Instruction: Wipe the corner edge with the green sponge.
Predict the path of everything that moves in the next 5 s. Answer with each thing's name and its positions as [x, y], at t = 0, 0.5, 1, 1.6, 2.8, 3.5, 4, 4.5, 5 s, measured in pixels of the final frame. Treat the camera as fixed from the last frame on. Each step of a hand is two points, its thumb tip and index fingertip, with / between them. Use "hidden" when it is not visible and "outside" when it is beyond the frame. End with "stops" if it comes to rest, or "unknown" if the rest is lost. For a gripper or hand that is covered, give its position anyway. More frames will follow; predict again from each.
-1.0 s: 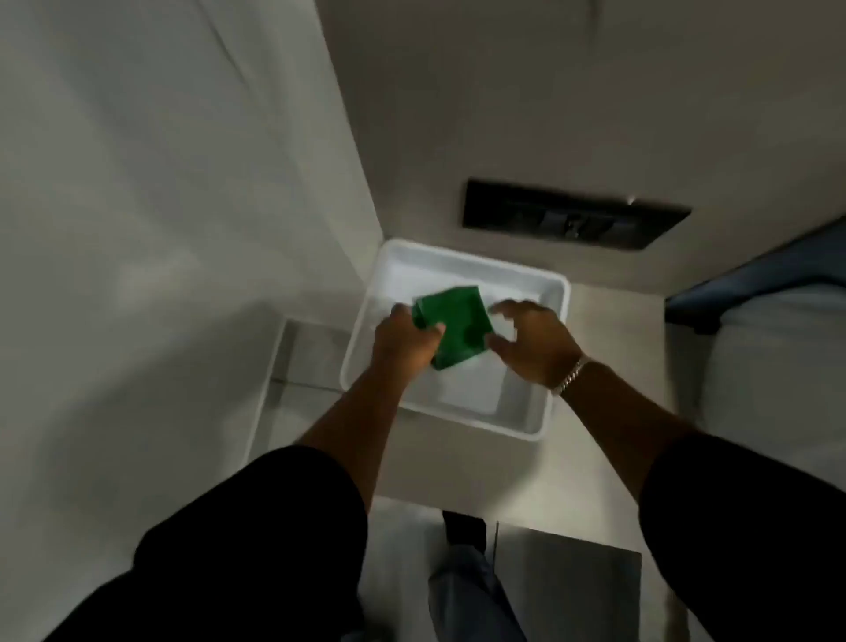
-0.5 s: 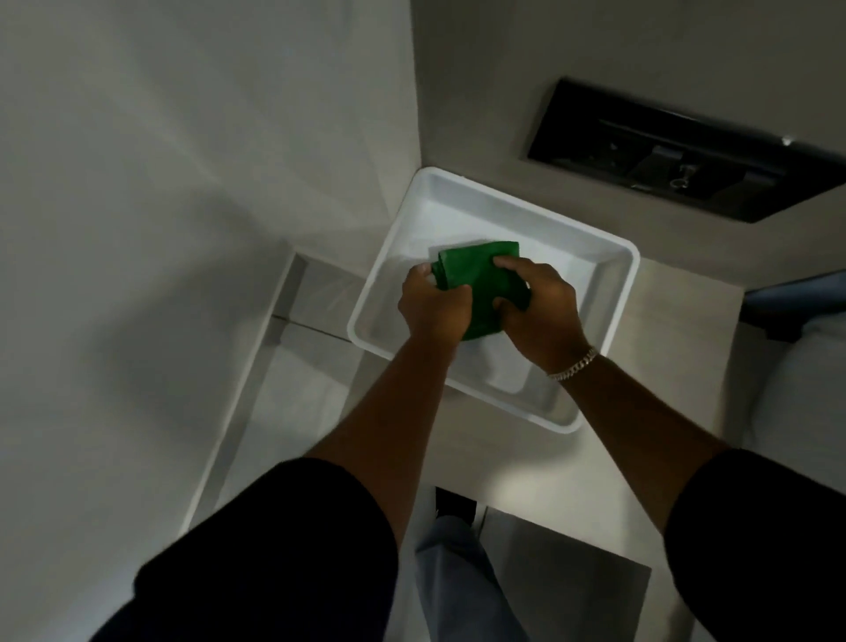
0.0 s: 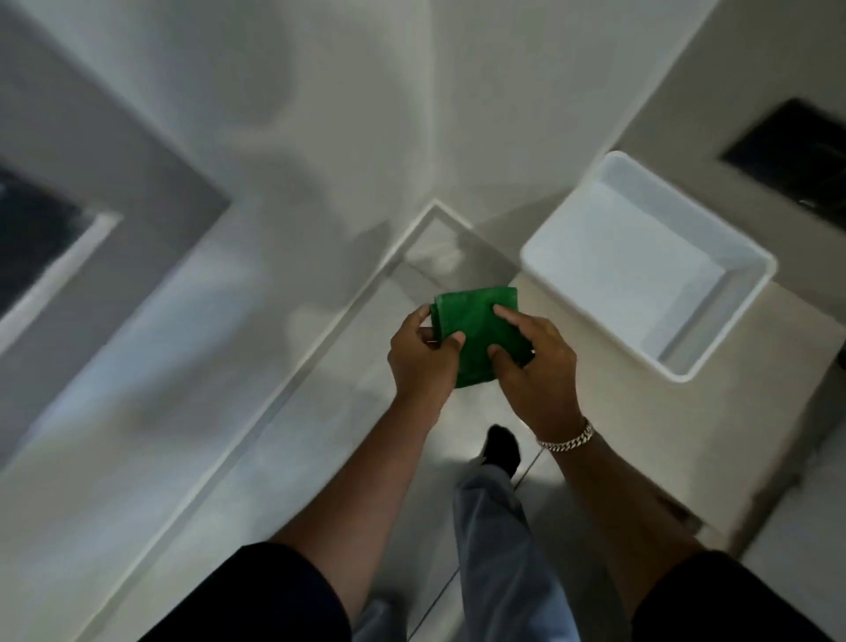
green sponge cloth: [476, 334] [310, 462] [298, 435] [300, 414] [304, 407] [285, 435] [289, 422] [250, 469] [304, 400]
left hand: [460, 337]/[434, 306] [298, 469]/[279, 453] [276, 476]/[261, 461] [252, 505]/[229, 482] [252, 505]/[229, 482] [242, 517]/[213, 502] stops
right hand: [496, 352]/[500, 310] [326, 470]/[316, 444] [310, 437]/[299, 419] [287, 425]/[296, 397] [286, 417]/[298, 393] [264, 448]/[276, 420] [284, 438]/[279, 415] [239, 491]/[237, 464] [302, 414]/[300, 391]

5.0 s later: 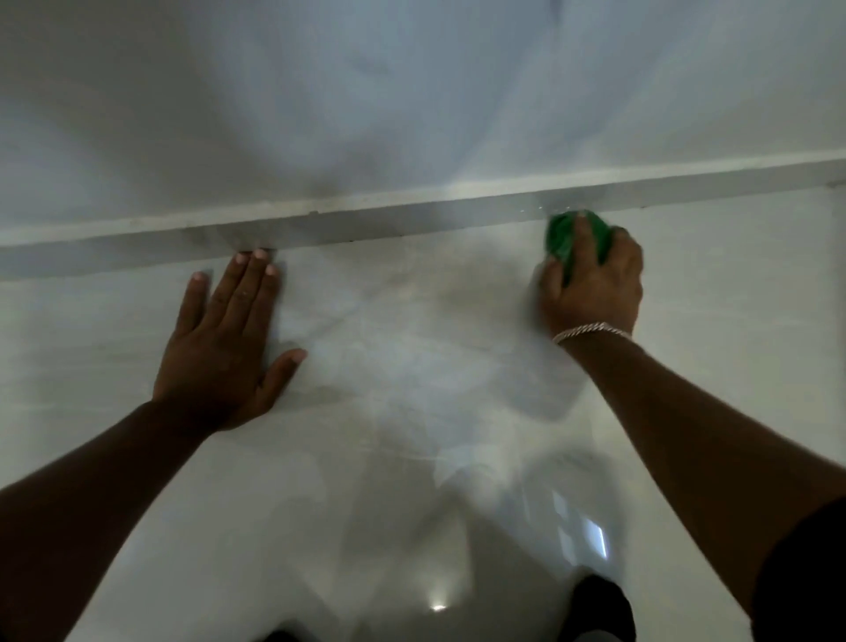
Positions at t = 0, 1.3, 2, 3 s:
green sponge cloth: [580, 245] [502, 258] [609, 237] hidden
left hand: [294, 345]/[264, 266] [298, 348]/[275, 271] [297, 352]/[285, 279] unknown
right hand: [554, 265]/[581, 224] [450, 236]/[522, 223] [575, 227]/[631, 212] unknown

